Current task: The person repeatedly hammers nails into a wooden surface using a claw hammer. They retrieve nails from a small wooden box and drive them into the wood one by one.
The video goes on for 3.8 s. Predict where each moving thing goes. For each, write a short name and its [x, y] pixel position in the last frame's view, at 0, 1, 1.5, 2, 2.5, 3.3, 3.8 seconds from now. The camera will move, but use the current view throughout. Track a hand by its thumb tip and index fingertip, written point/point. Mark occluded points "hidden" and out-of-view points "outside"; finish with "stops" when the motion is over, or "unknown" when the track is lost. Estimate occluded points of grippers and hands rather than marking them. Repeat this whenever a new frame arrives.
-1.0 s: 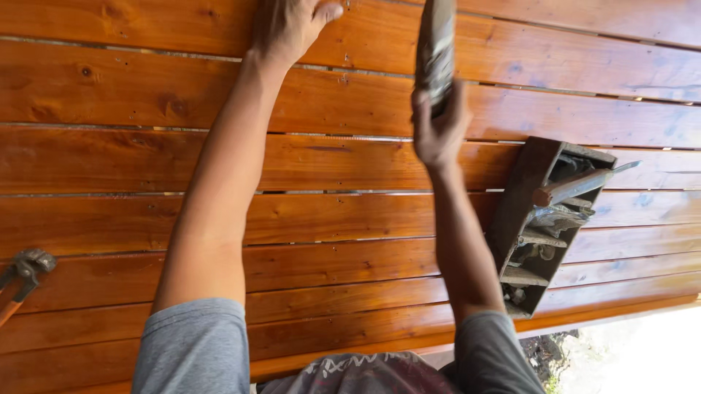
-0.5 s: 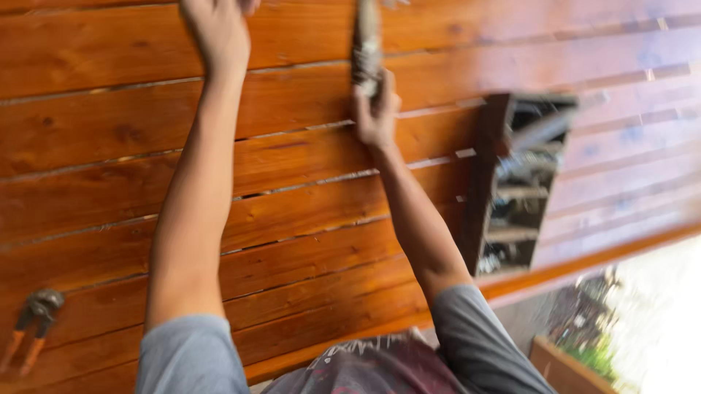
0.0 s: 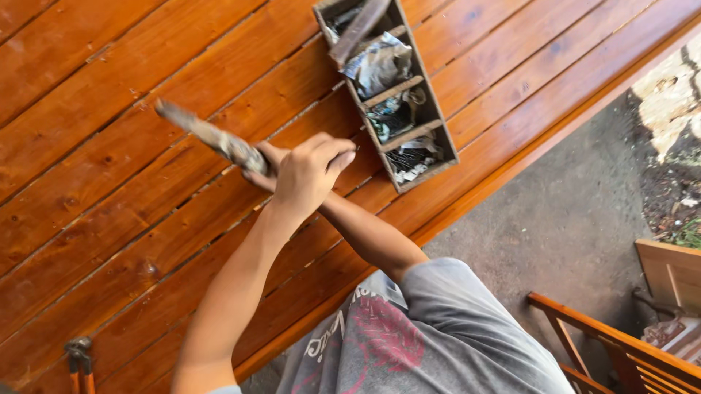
claw hammer with wrapped handle: [216, 138] [266, 181] [270, 182] [275, 179] [277, 169] [286, 176] [278, 173]
small metal nail: hidden hidden hidden hidden [407, 120] [49, 111] hidden
left hand: [349, 152]/[347, 144] [380, 124]/[377, 128] [374, 126]/[372, 130] [375, 129]/[372, 129] [403, 125]/[410, 116] [63, 106]/[51, 100] unknown
right hand: [251, 174]/[253, 151] [301, 217]/[300, 205] [306, 218]/[304, 203] [309, 215]/[307, 203] [314, 209]/[315, 186] [296, 206]/[298, 193] [282, 207]/[288, 197]

